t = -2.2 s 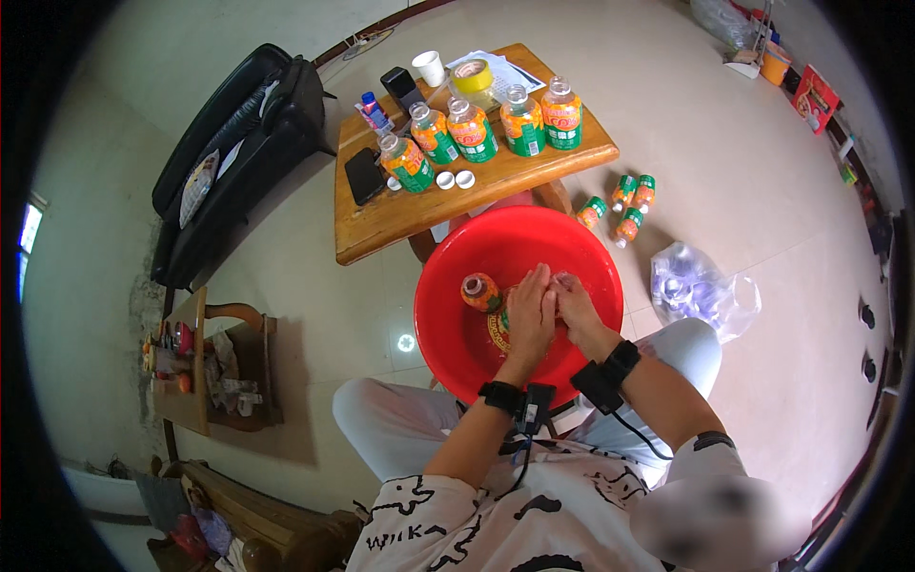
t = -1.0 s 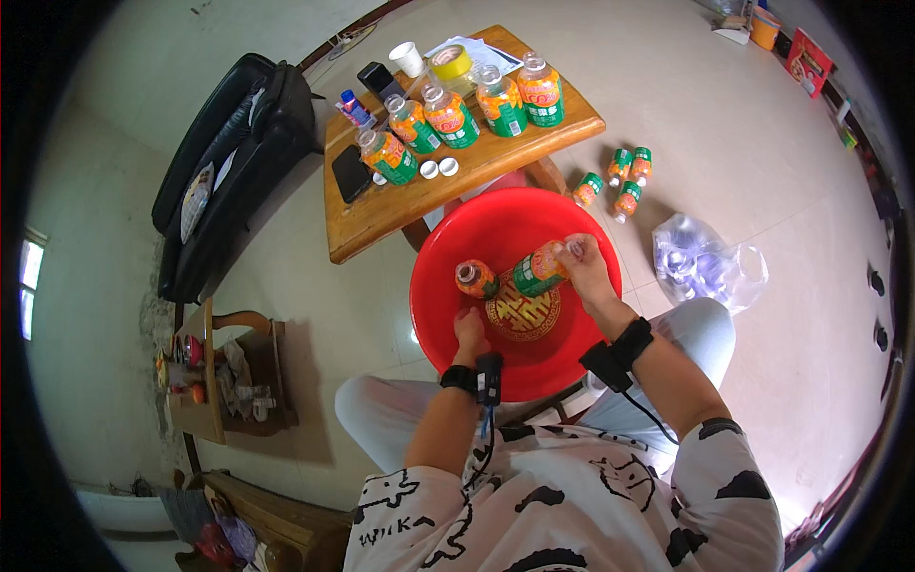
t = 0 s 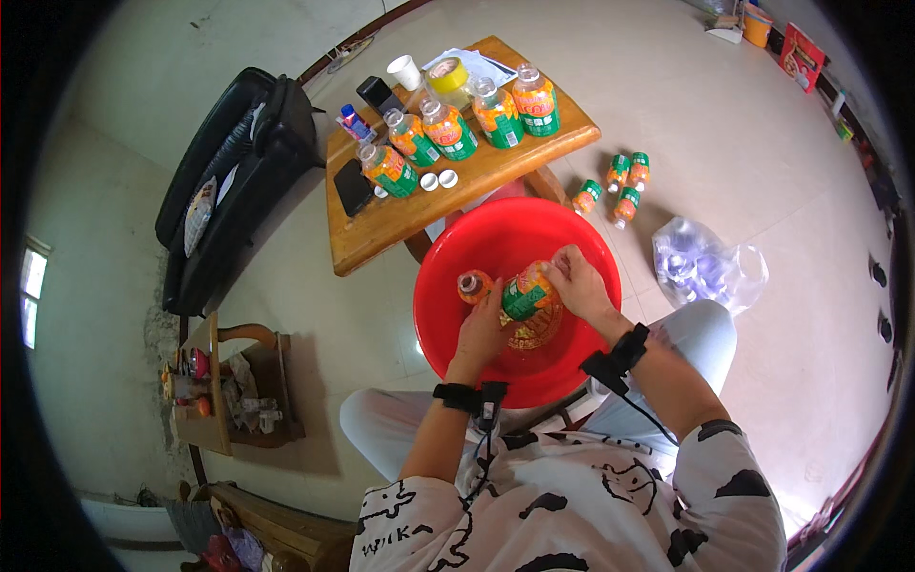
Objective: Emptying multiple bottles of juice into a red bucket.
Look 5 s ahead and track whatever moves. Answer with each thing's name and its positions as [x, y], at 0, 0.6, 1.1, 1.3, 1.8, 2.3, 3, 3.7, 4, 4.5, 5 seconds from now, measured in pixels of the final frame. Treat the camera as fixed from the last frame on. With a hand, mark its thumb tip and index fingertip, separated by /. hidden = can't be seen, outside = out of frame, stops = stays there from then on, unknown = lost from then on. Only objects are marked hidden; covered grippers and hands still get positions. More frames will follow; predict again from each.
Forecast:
orange and green juice bottle: [530, 290] [464, 316] [473, 318] [481, 313] [504, 313] [512, 290] [559, 264] [572, 257] [574, 255] [526, 279] [551, 272]
left hand: [522, 324]/[504, 278] [470, 315]/[441, 296] [481, 313]/[462, 302] [499, 316]/[477, 295] [505, 325]/[490, 298] [485, 312]/[488, 303] [501, 321]/[498, 303] [515, 331]/[514, 313] [519, 334]/[517, 314] [517, 324]/[513, 298] [511, 330]/[506, 314]
right hand: [545, 265]/[559, 261] [559, 256]/[566, 266] [492, 352]/[466, 310] [497, 346]/[470, 285] [518, 350]/[509, 288] [523, 304]/[507, 251] [574, 275]/[564, 233] [583, 270]/[565, 225] [585, 270]/[568, 226] [547, 272]/[540, 234] [562, 276]/[557, 233]

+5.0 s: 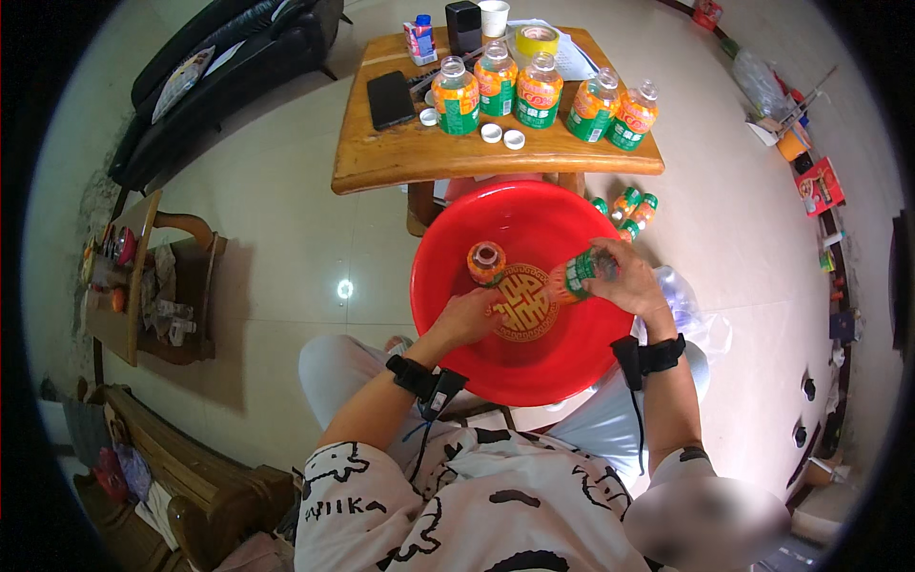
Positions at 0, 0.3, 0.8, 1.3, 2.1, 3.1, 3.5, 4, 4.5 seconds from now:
orange and green juice bottle: [578, 276] [573, 284] [528, 284] [613, 268] [580, 273] [456, 263] [432, 252] [466, 262] [509, 271]
orange and green juice bottle: [486, 262] [486, 262] [486, 262] [486, 262] [486, 262] [486, 262] [492, 263] [548, 244] [578, 242]
left hand: [504, 318]/[500, 299] [503, 319]/[500, 295] [511, 309]/[503, 276] [516, 310]/[517, 285] [519, 323]/[525, 292] [478, 282]/[465, 240] [448, 262]/[415, 223] [479, 279]/[455, 228] [515, 304]/[501, 243]
right hand: [589, 285]/[596, 242] [579, 290]/[580, 249] [551, 304]/[547, 249] [615, 264]/[625, 239] [580, 272]/[602, 238] [524, 273]/[535, 245] [484, 285]/[497, 236] [544, 252]/[556, 212] [569, 269]/[588, 214]

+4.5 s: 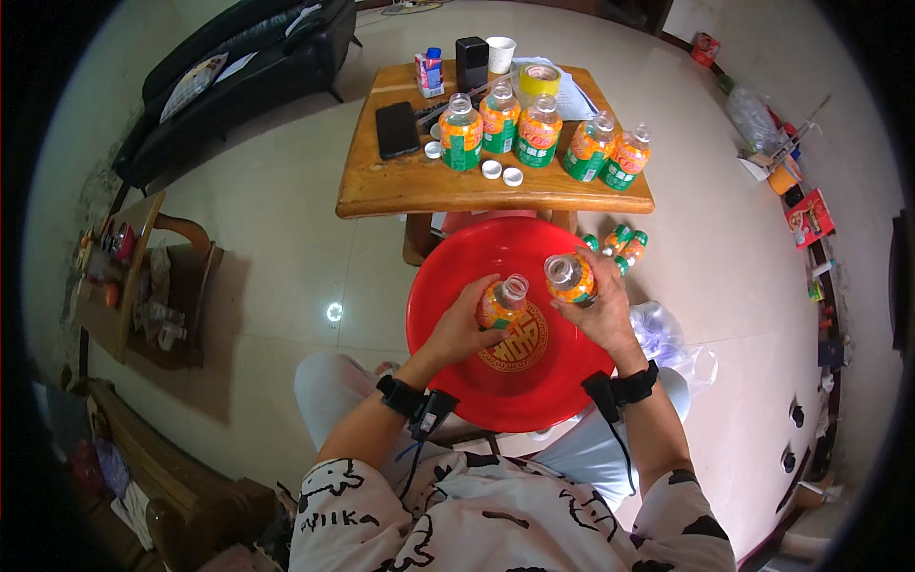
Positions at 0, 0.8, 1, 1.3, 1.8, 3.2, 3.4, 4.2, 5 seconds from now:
right hand: [559, 303]/[579, 251] [571, 304]/[565, 253] [571, 304]/[564, 254] [575, 304]/[565, 256] [577, 301]/[562, 258] stops

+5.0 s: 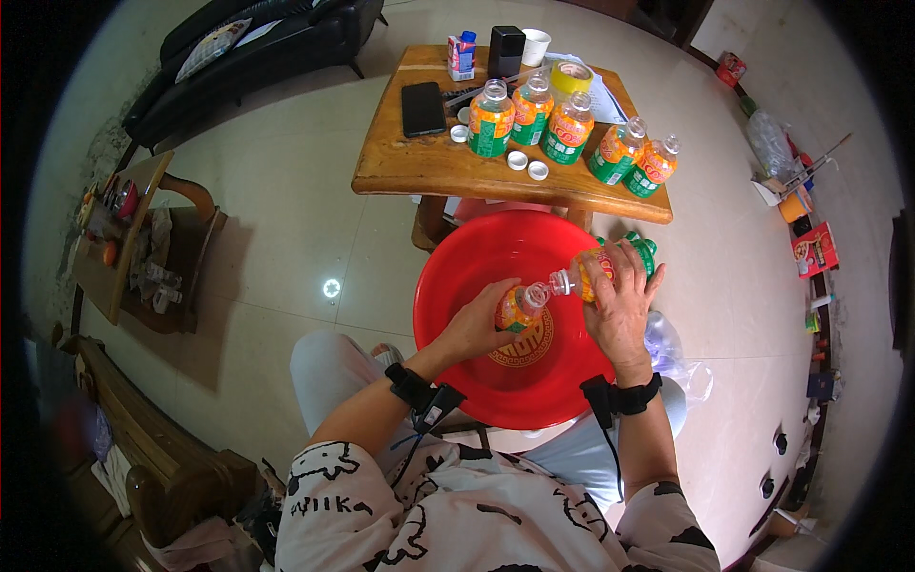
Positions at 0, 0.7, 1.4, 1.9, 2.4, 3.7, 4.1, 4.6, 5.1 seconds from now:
right hand: [594, 301]/[583, 257] [594, 297]/[581, 258] [596, 298]/[582, 258] [595, 297]/[581, 258] [594, 298]/[580, 260] [592, 297]/[576, 264] [592, 297]/[575, 266] stops

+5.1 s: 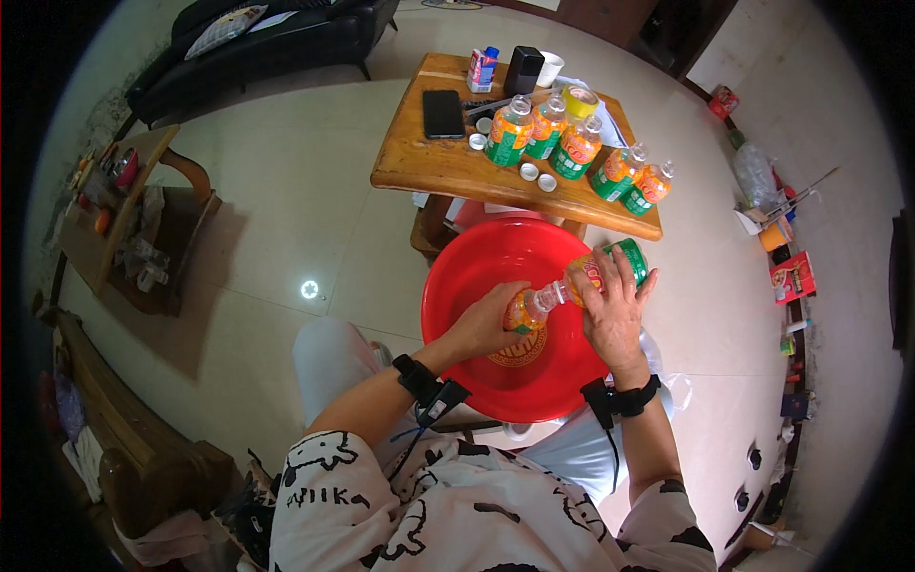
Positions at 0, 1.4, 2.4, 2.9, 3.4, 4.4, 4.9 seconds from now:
orange and green juice bottle: [528, 310] [523, 317] [487, 287] [538, 320] [559, 312] [531, 320] [551, 325]
orange and green juice bottle: [602, 272] [590, 281] [527, 301] [531, 278] stops
left hand: [521, 339]/[528, 284] [517, 344]/[522, 291] [499, 306]/[474, 259] [502, 278]/[497, 261] [506, 265]/[536, 278] [510, 282]/[530, 294] [516, 289]/[535, 295]
right hand: [596, 299]/[574, 271] [583, 304]/[561, 277] [527, 315]/[557, 273] [570, 317]/[558, 304] [578, 298]/[570, 284] [567, 310]/[563, 299] [571, 320]/[583, 291]

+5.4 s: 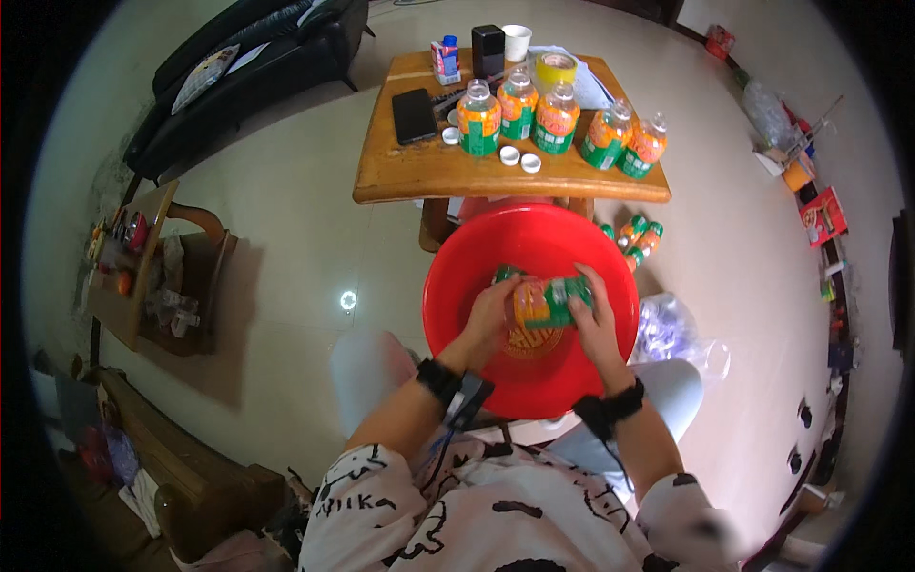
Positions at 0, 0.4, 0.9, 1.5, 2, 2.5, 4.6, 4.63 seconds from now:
orange and green juice bottle: [549, 303] [526, 308] [552, 304] [540, 311] [536, 312] [547, 303] [560, 308] [571, 303]
left hand: [513, 282]/[533, 285] [496, 267]/[511, 264] [514, 276]/[530, 278] [512, 266]/[523, 263] [519, 277]/[509, 285] [504, 271]/[524, 275] [508, 283]/[519, 258] [508, 297]/[516, 265]
right hand: [565, 307]/[578, 273] [553, 302]/[558, 280] [572, 291]/[571, 277] [572, 296]/[544, 304] [566, 298]/[546, 301] [573, 301]/[571, 279] [542, 340]/[564, 287] [551, 332]/[577, 282]

